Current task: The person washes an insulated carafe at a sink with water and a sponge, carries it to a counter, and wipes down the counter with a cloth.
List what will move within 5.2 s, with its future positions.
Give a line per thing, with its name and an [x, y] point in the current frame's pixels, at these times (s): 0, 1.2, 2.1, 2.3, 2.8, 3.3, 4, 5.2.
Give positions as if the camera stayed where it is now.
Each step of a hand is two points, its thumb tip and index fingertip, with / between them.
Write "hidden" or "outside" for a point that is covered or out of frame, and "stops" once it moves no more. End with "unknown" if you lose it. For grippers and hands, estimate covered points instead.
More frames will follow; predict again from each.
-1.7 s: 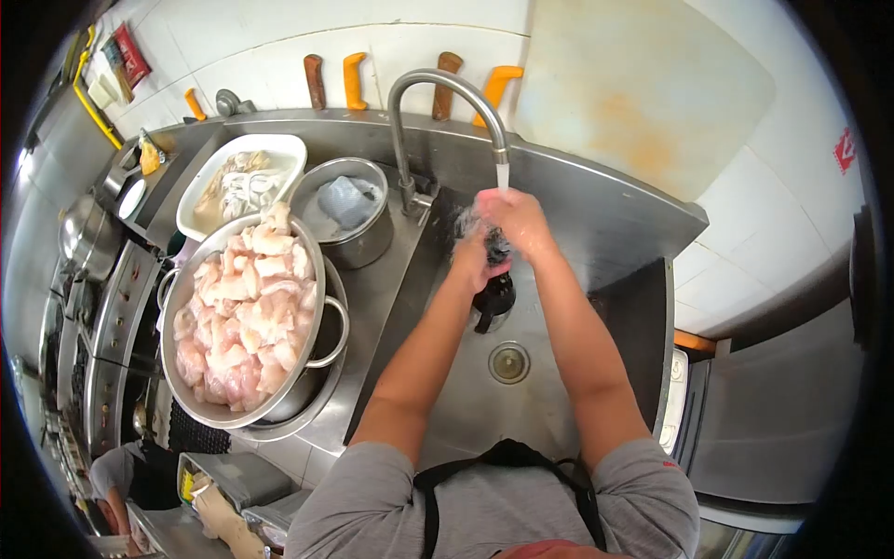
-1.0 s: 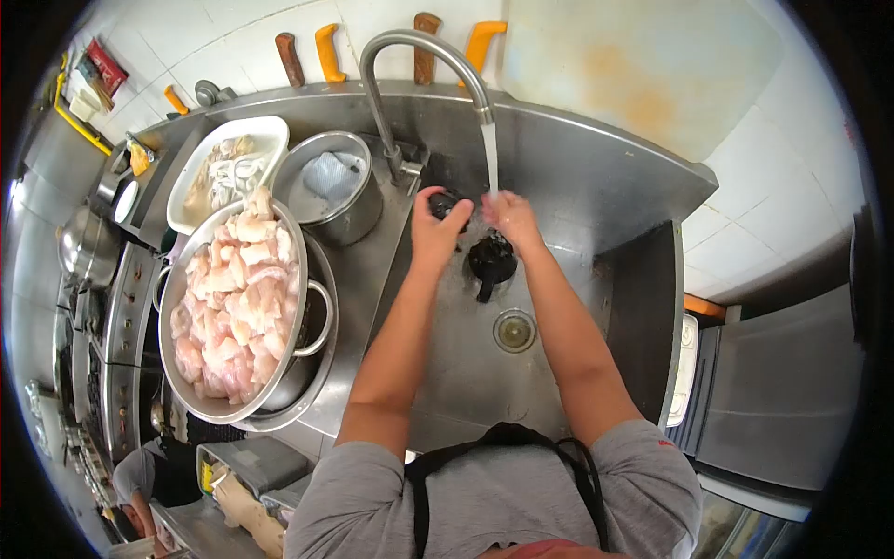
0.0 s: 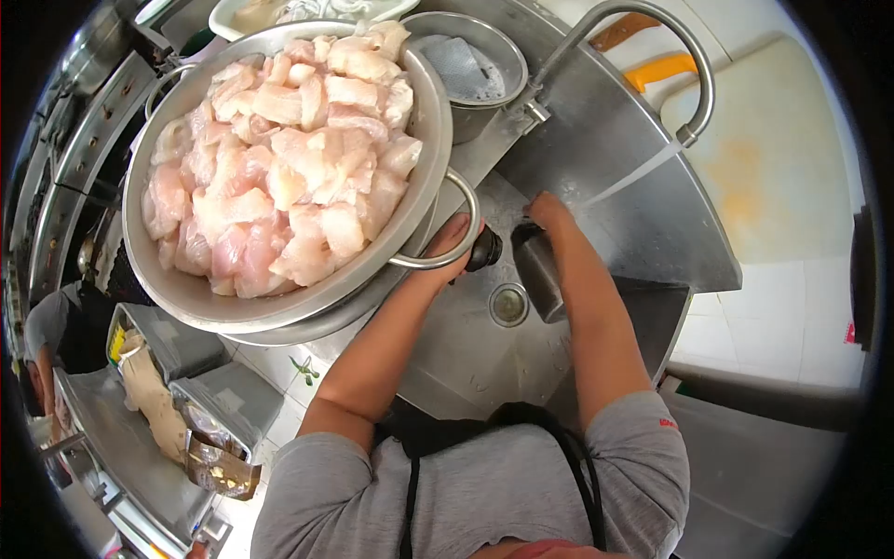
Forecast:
steel insulated carafe with black top: [538, 268] [517, 224] [512, 220] [511, 223] [519, 229] [532, 243] [558, 276] [519, 225]
right hand: [528, 208]/[537, 205] [540, 252]/[544, 250] [522, 220]/[541, 198] [518, 225]/[540, 200] [528, 256]/[545, 255] [547, 200]/[549, 201] [535, 238]/[547, 236] [575, 197]/[576, 193]

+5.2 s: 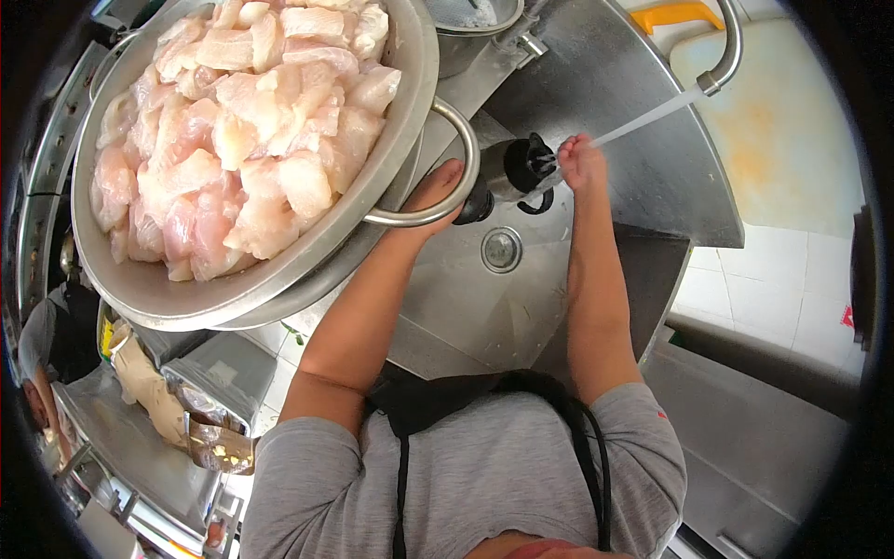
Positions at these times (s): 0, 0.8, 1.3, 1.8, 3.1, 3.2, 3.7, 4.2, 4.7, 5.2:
steel insulated carafe with black top: [514, 168] [514, 168] [515, 187] [551, 125] [670, 172] [680, 198] [777, 243] [642, 239] [536, 170] [572, 190]
black carafe lid: [475, 204] [476, 202] [475, 208] [474, 205] [491, 195] [523, 183] [620, 163] [650, 142] [517, 163] [545, 167]
left hand: [471, 164]/[469, 178] [474, 163]/[463, 185] [476, 163]/[473, 179] [480, 160]/[472, 178] [484, 162]/[500, 180] [513, 151]/[530, 171] [622, 128]/[627, 150] [667, 118]/[659, 117] [523, 128]/[522, 137] [550, 139]/[546, 144]
right hand: [573, 138]/[575, 134] [546, 193]/[549, 191] [542, 180]/[540, 182] [640, 130]/[631, 115] [676, 133]/[670, 134] [655, 152]/[655, 140] [684, 229]/[692, 214] [665, 193]/[656, 197] [530, 192]/[534, 183] [601, 137]/[598, 128]

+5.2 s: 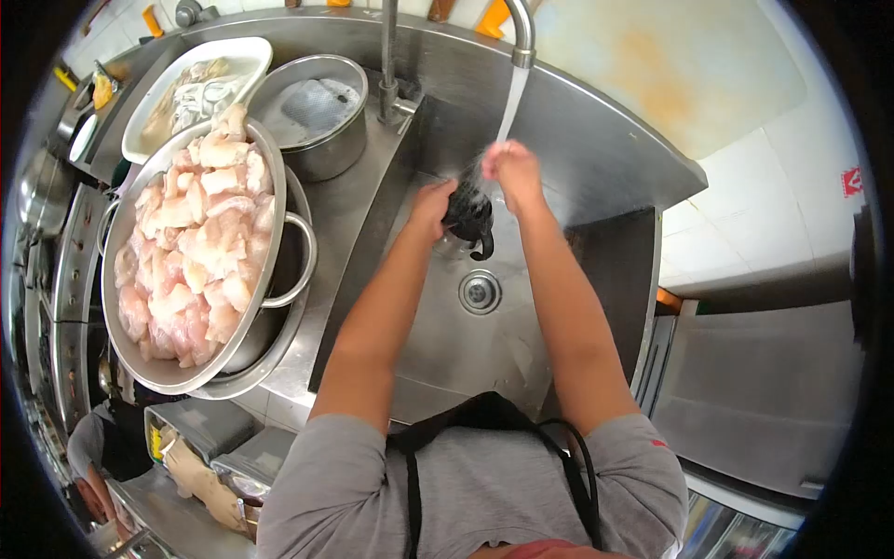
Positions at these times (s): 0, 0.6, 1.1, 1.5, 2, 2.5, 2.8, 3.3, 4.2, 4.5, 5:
steel insulated carafe with black top: [469, 231] [469, 231] [469, 231] [469, 231] [469, 231] [469, 231] [475, 209] [511, 304] outside outside outside
black carafe lid: [462, 207] [493, 152] [496, 140] [494, 138] [478, 156] [426, 131] [430, 127] [422, 197] [549, 307] [602, 396] [609, 515]
left hand: [455, 181]/[457, 185] [471, 117]/[489, 128] [489, 118]/[494, 115] [476, 122]/[482, 113] [465, 134]/[479, 139] [405, 116]/[419, 120] [412, 107]/[424, 110] [406, 172]/[430, 181] [542, 282]/[559, 301] [612, 379]/[616, 386] [622, 507]/[619, 511]
right hand: [490, 158]/[486, 151] [501, 140]/[495, 131] [504, 130]/[506, 113] [506, 127]/[498, 118] [495, 145]/[490, 137] [489, 265]/[503, 248] [474, 260]/[487, 249] [487, 252]/[489, 239] [633, 436]/[636, 417] [623, 553]/[632, 541] outside

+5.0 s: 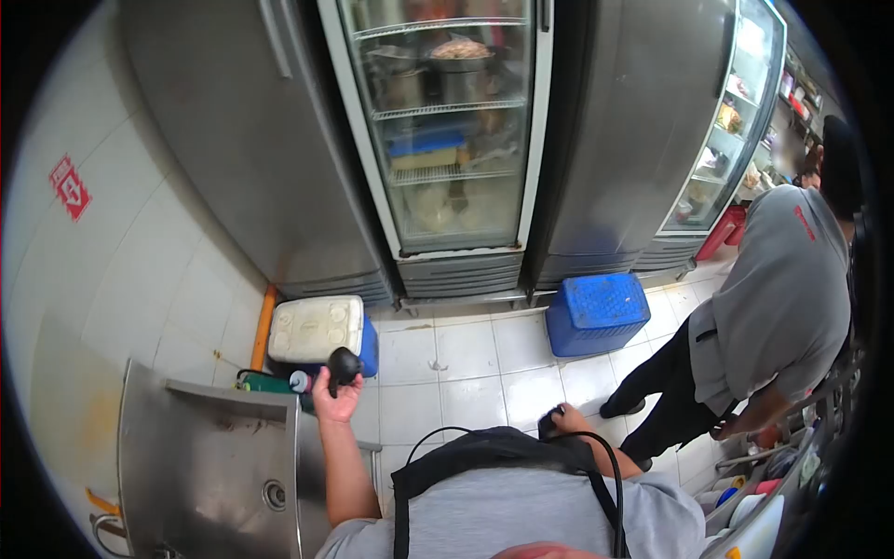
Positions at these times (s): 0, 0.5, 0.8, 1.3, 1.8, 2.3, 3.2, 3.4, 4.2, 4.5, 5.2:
steel insulated carafe with black top: [550, 425] [579, 374] [592, 349] [607, 313] [631, 322] [673, 262] [708, 278] [720, 290] [757, 308] [772, 309] [798, 310]
black carafe lid: [342, 368] [435, 286] [455, 238] [510, 215] [616, 226] [694, 303] [721, 324] [726, 311] [746, 275] [711, 278] [744, 258]
left hand: [320, 366]/[336, 357] [420, 278]/[438, 280] [442, 232]/[460, 236] [501, 208]/[517, 215] [613, 218]/[622, 229] [707, 292]/[704, 297] [733, 322]/[729, 334] [738, 311]/[733, 320] [753, 272]/[749, 281] [719, 279]/[708, 274] [750, 261]/[743, 260]
right hand: [553, 416]/[560, 405] [583, 436]/[591, 438] [591, 433]/[596, 441] [617, 363]/[619, 368] [619, 376]/[625, 386] [643, 333]/[646, 340] [688, 348]/[697, 352] [701, 352]/[708, 360] [741, 354]/[740, 362] [753, 362]/[750, 369] [778, 362]/[776, 367]

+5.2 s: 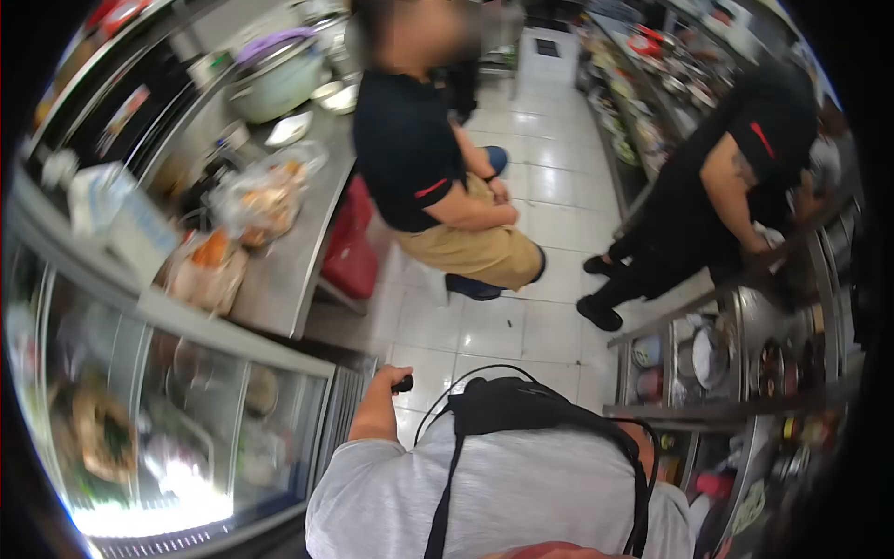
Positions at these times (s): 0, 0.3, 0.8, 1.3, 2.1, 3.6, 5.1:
steel insulated carafe with black top: [595, 416] [608, 365] [611, 230] [585, 165] [563, 102] [465, 33] [410, 6]
black carafe lid: [404, 383] [477, 292] [544, 224] [542, 169] [547, 103] [457, 28] outside
left hand: [416, 369]/[406, 382] [492, 282]/[480, 291] [545, 208]/[541, 218] [542, 156]/[538, 165] [551, 101]/[535, 103] [457, 32]/[457, 27] [273, 36]/[266, 42]
right hand: [612, 429]/[614, 426] [621, 370]/[624, 367] [617, 231]/[620, 233] [585, 165]/[588, 167] [563, 102]/[564, 104] [466, 31]/[468, 34] [418, 2]/[420, 4]

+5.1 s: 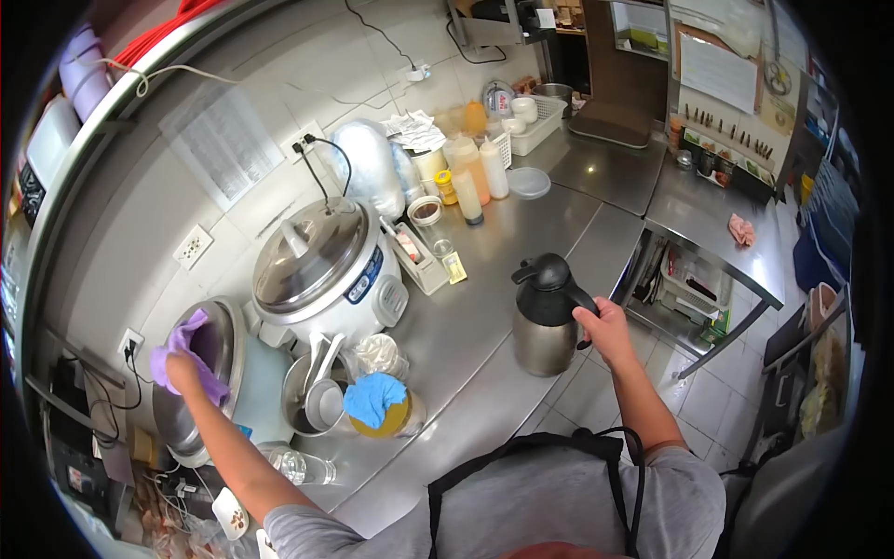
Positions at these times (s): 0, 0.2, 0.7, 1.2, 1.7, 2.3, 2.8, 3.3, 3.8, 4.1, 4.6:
steel insulated carafe with black top: [545, 319] [553, 304] [574, 271] [578, 241] [571, 259] [535, 247] [540, 259] [535, 261] [592, 235] [607, 246] [581, 253]
black carafe lid: [548, 271] [552, 260] [568, 238] [565, 203] [553, 228] [523, 212] [521, 224] [525, 217] [578, 192] [597, 203] [564, 217]
purple cloth: [189, 356] [186, 315] [406, 203] [542, 291] [495, 312] [563, 350] [516, 346] [530, 358] [487, 281] [298, 147] [326, 240]
left hand: [183, 346]/[177, 355] [153, 307]/[156, 310] [299, 162]/[318, 150] [516, 285]/[524, 279] [478, 257]/[501, 259] [544, 321]/[559, 316] [452, 332]/[485, 305] [474, 323]/[495, 308] [439, 239]/[451, 237] [266, 184]/[272, 174] [352, 281]/[322, 289]
right hand: [576, 310]/[583, 316] [580, 299]/[585, 304] [597, 272]/[600, 279] [587, 239]/[587, 244] [612, 271]/[607, 272] [591, 264]/[581, 257] [570, 273]/[568, 272] [580, 257]/[574, 258] [613, 232]/[611, 233] [630, 240]/[627, 242] [597, 251]/[598, 252]

